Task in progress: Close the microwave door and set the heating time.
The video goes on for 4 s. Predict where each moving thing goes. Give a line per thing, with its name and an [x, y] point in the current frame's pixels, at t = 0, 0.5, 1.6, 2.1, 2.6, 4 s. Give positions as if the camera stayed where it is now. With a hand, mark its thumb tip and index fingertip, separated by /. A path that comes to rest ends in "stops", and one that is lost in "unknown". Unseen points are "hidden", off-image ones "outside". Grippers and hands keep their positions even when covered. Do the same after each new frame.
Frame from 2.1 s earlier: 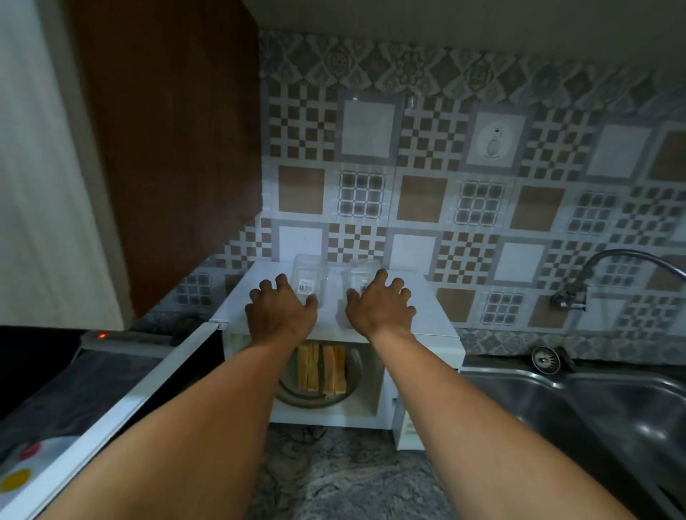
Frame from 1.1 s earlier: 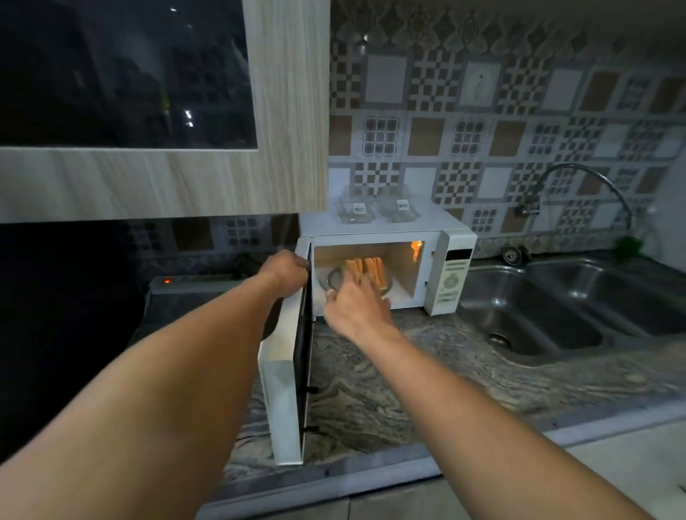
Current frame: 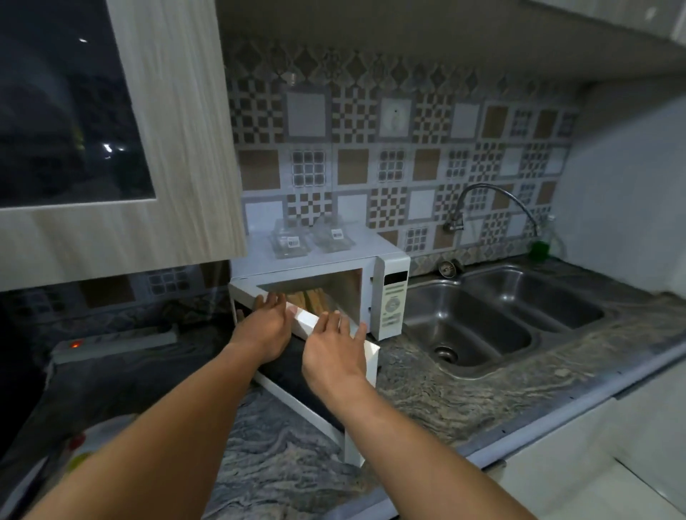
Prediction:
white microwave door with dark window: [300, 370] [322, 325] [319, 310] [317, 310] [315, 311] [310, 313]
left hand: [290, 306]/[284, 295] [325, 290]/[301, 271] [323, 267]/[299, 259] [324, 266]/[301, 262] [324, 266]/[302, 264] [386, 361]/[366, 350]
right hand: [323, 345]/[330, 308] [364, 290]/[357, 262] [349, 266]/[350, 260] [348, 262]/[354, 265] [349, 267]/[350, 259] [395, 306]/[399, 295]

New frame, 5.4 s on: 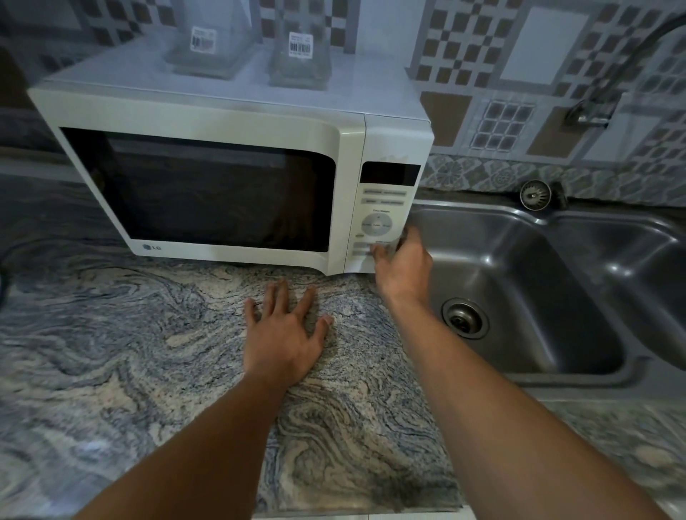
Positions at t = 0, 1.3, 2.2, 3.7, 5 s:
left hand: [329, 313]/[311, 281] [323, 319]/[308, 285] [325, 319]/[308, 284] [341, 316]/[322, 281] [343, 317]/[321, 281]
right hand: [376, 244]/[398, 226] [352, 326]/[371, 296] [352, 326]/[371, 296] [370, 265]/[398, 244] [376, 253]/[389, 244]

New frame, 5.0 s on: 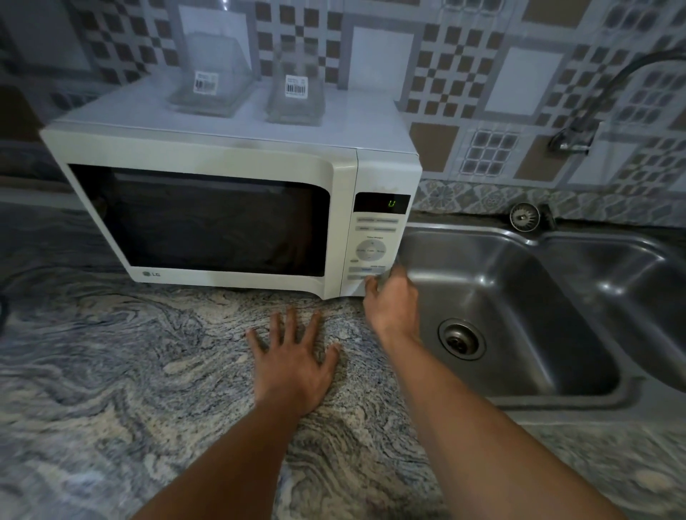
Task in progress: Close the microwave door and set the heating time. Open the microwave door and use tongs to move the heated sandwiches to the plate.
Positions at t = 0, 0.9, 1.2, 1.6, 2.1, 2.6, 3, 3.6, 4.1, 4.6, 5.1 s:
white microwave door with dark window: [207, 222] [210, 221] [214, 222] [219, 224] [217, 239] [211, 247] [203, 250] [169, 308] [64, 337] outside outside
left hand: [340, 342]/[318, 306] [341, 215]/[340, 229] [337, 214]/[337, 239] [334, 218]/[335, 240] [335, 243]/[326, 268] [282, 158]/[224, 153] [304, 180]/[224, 164] [138, 251]/[99, 214] outside outside outside
right hand: [371, 278]/[384, 268] [389, 177]/[384, 139] [398, 174]/[385, 134] [406, 177]/[387, 135] [412, 190]/[385, 137] [394, 186]/[373, 168] [379, 181]/[365, 168] [180, 174]/[199, 188] outside outside outside

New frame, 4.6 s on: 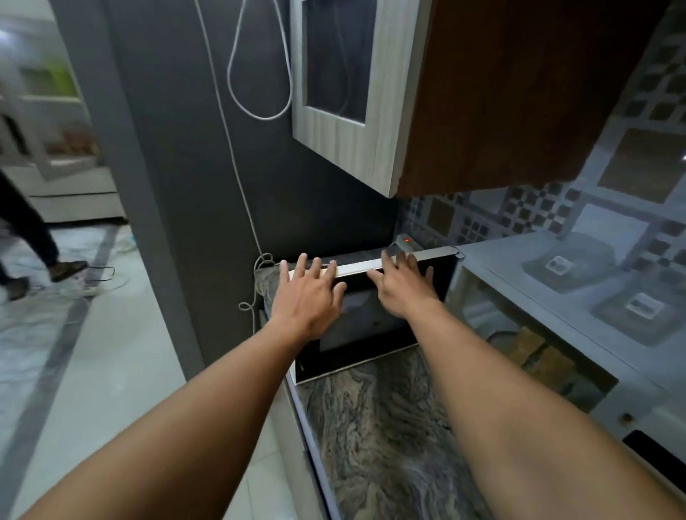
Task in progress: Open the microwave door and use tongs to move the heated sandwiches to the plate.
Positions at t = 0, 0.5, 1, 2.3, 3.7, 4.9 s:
white microwave door with dark window: [364, 316] [364, 307] [358, 307] [354, 290] stops
polka dot plate: [340, 306] [340, 306] [340, 306] [340, 306] [338, 304] [280, 260]
metal tongs: [312, 268] [312, 268] [312, 268] [312, 268] [315, 271] [260, 239]
left hand: [343, 282]/[334, 261] [337, 271]/[325, 243] [325, 246]/[315, 231] [295, 219]/[304, 215] [313, 270]/[324, 267] [258, 234]/[274, 232]
right hand: [374, 272]/[385, 252] [370, 267]/[382, 245] [360, 251]/[377, 238] [316, 216]/[341, 212] [338, 304]/[352, 312] [294, 282]/[309, 283]

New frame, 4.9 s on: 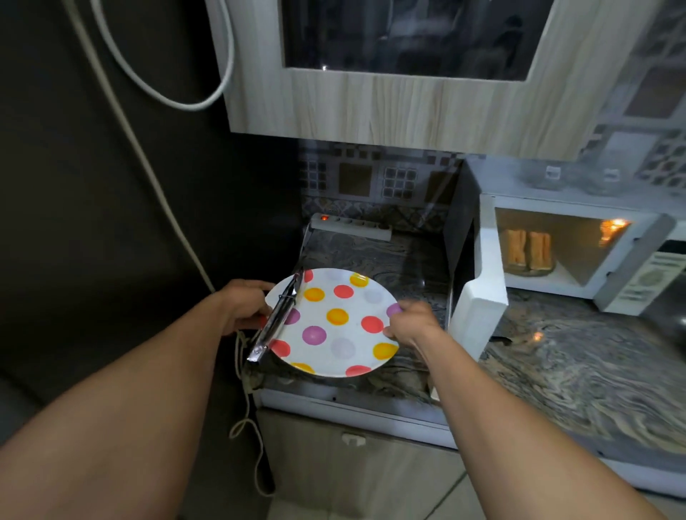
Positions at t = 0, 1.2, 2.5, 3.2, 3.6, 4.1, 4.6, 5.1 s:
polka dot plate: [333, 321] outside [602, 382] [546, 353] stops
metal tongs: [277, 316] outside [570, 375] [520, 346] [516, 344] [524, 337] [591, 292] [629, 264]
left hand: [260, 314]/[280, 294] outside/[447, 470] [550, 375]/[558, 344] [515, 347]/[518, 322] [517, 343]/[521, 324] [543, 337]/[508, 325] [600, 303]/[577, 292] [633, 257]/[626, 262]
right hand: [390, 327]/[394, 316] outside outside/[675, 370] [599, 360]/[591, 342] [599, 357]/[592, 341] [610, 345]/[607, 345] [585, 322]/[578, 326] [601, 304]/[594, 306]

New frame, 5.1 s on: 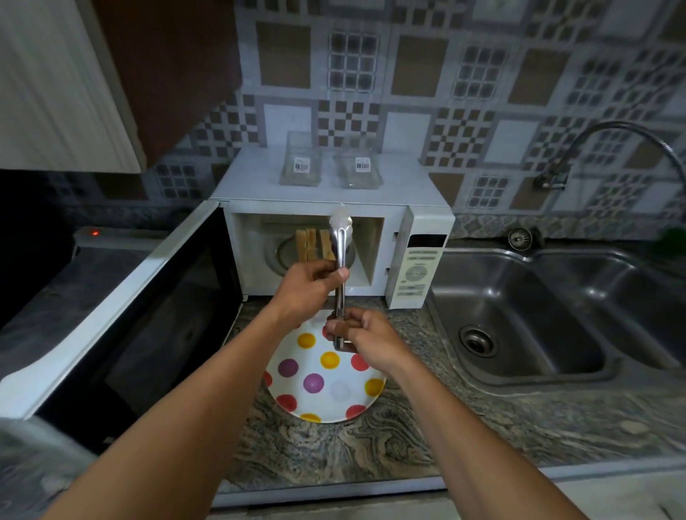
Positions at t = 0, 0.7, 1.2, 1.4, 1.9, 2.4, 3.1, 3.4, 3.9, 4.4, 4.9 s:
metal tongs: [341, 279] [342, 275] [345, 276] [338, 272] [333, 264] [337, 264] [337, 266] [337, 266] [344, 269] [346, 308] [353, 363]
triangular sandwich: [327, 244] [327, 244] [327, 244] [327, 244] [330, 248] [334, 246] [333, 248] [334, 247] [340, 249] [343, 280] [343, 330]
left hand: [348, 268]/[348, 273] [319, 283]/[327, 296] [276, 358]/[263, 335] [274, 358]/[265, 334] [271, 354]/[263, 333] [272, 355]/[265, 332] [272, 354]/[265, 331] [271, 356]/[264, 333] [273, 354]/[265, 329] [284, 366]/[262, 342] [286, 365]/[262, 343]
right hand: [328, 325]/[329, 325] [339, 297]/[342, 315] [340, 291]/[352, 301] [337, 283]/[349, 293] [334, 283]/[341, 287] [343, 282]/[351, 280] [338, 279]/[352, 279] [341, 281]/[350, 279] [350, 287]/[361, 283] [354, 324]/[367, 327] [360, 381]/[374, 380]

